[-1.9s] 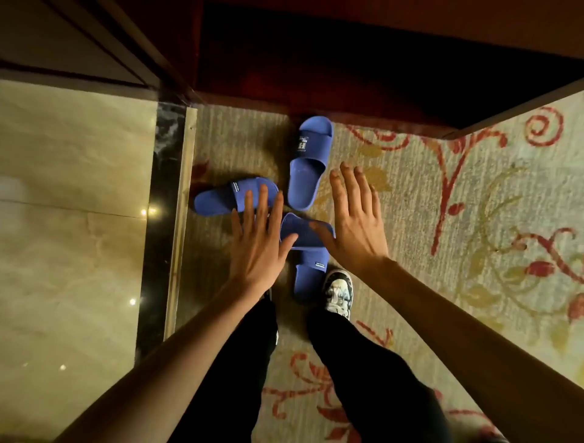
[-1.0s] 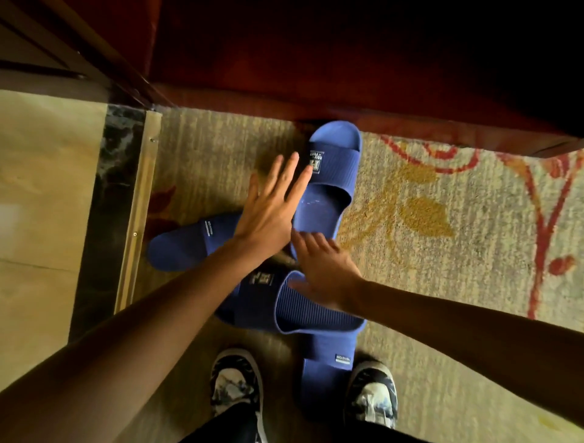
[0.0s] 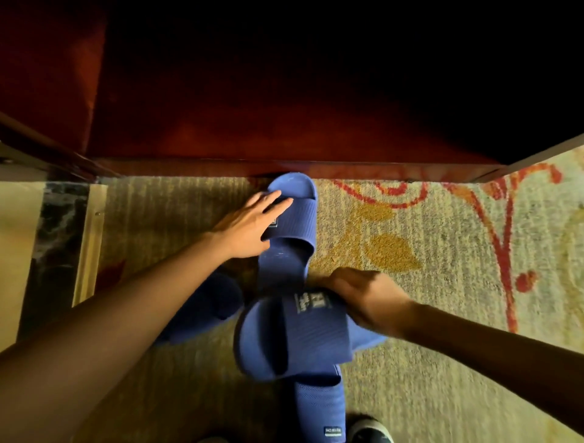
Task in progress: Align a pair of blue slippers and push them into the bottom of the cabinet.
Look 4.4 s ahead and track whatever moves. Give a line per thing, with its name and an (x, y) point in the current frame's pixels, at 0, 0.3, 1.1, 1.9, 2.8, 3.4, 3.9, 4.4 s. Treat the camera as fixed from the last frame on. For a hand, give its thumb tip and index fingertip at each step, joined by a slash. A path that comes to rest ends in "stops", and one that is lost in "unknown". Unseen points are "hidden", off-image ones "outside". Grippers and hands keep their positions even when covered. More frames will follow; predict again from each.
large blue slipper with square logo: (288, 239) (285, 250) (282, 248) (280, 247) (207, 221) (118, 152) (101, 124) (97, 126)
large blue slipper with square logo: (315, 332) (350, 280) (336, 259) (340, 258) (277, 238) (194, 166) (178, 137) (175, 138)
left hand: (263, 237)/(286, 196) (274, 237)/(289, 194) (281, 247)/(281, 197) (295, 294)/(299, 248) (259, 245)/(241, 209) (176, 166)/(150, 131) (149, 134)/(133, 100) (157, 212)/(146, 177)
right hand: (332, 297)/(315, 282) (381, 259)/(379, 248) (350, 255)/(372, 245) (299, 294)/(315, 248) (261, 262)/(260, 221) (179, 179)/(174, 143) (161, 167)/(157, 123) (162, 223)/(162, 174)

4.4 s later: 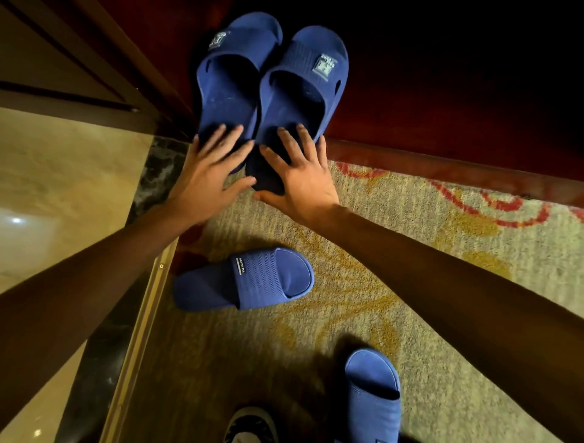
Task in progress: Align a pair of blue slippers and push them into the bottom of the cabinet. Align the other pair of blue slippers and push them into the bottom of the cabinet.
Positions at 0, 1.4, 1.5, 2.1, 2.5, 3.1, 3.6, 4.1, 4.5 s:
large blue slipper with square logo: (232, 82) (234, 56) (234, 57) (238, 44) (247, 57) stops
large blue slipper with square logo: (297, 105) (297, 70) (299, 71) (300, 54) (303, 67) stops
small blue slipper with narrow label: (243, 280) (243, 280) (243, 280) (243, 280) (243, 280) (254, 299) (333, 267) (331, 262) (345, 263)
small blue slipper with narrow label: (373, 405) (373, 405) (373, 405) (373, 405) (373, 405) (373, 405) (373, 439) (386, 376) (397, 275)
left hand: (254, 179)/(248, 144) (245, 139)/(233, 97) (247, 139)/(236, 100) (245, 123)/(237, 86) (247, 180)/(253, 159) (309, 301)/(283, 289) (375, 243)/(357, 242) (368, 216)/(350, 222) (378, 210)/(363, 219)
right hand: (256, 191)/(264, 143) (264, 156)/(274, 111) (265, 152)/(279, 109) (269, 131)/(277, 93) (288, 150)/(296, 100) (350, 291)/(341, 288) (357, 379)/(368, 373) (368, 336)/(368, 329) (394, 234)/(395, 241)

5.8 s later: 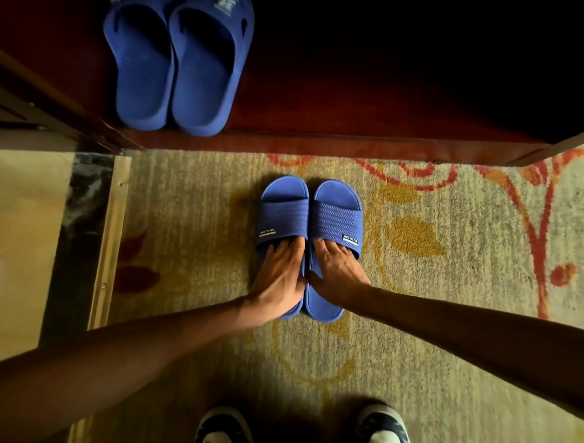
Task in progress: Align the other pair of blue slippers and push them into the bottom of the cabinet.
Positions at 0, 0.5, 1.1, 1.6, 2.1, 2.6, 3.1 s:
small blue slipper with narrow label: (282, 245) (297, 217) (280, 122) (282, 114) (278, 82) (280, 61) (281, 54)
small blue slipper with narrow label: (333, 248) (360, 220) (339, 126) (342, 110) (337, 84) (337, 60) (339, 55)
left hand: (301, 275)/(300, 231) (320, 253)/(318, 211) (299, 134)/(297, 96) (309, 210)/(307, 164) (284, 160)/(296, 137) (282, 139)/(297, 112) (294, 128)/(300, 100)
right hand: (303, 270)/(313, 235) (327, 251)/(334, 224) (308, 133)/(318, 108) (312, 206)/(322, 145) (305, 161)/(316, 114) (304, 135)/(315, 85) (302, 131)/(313, 83)

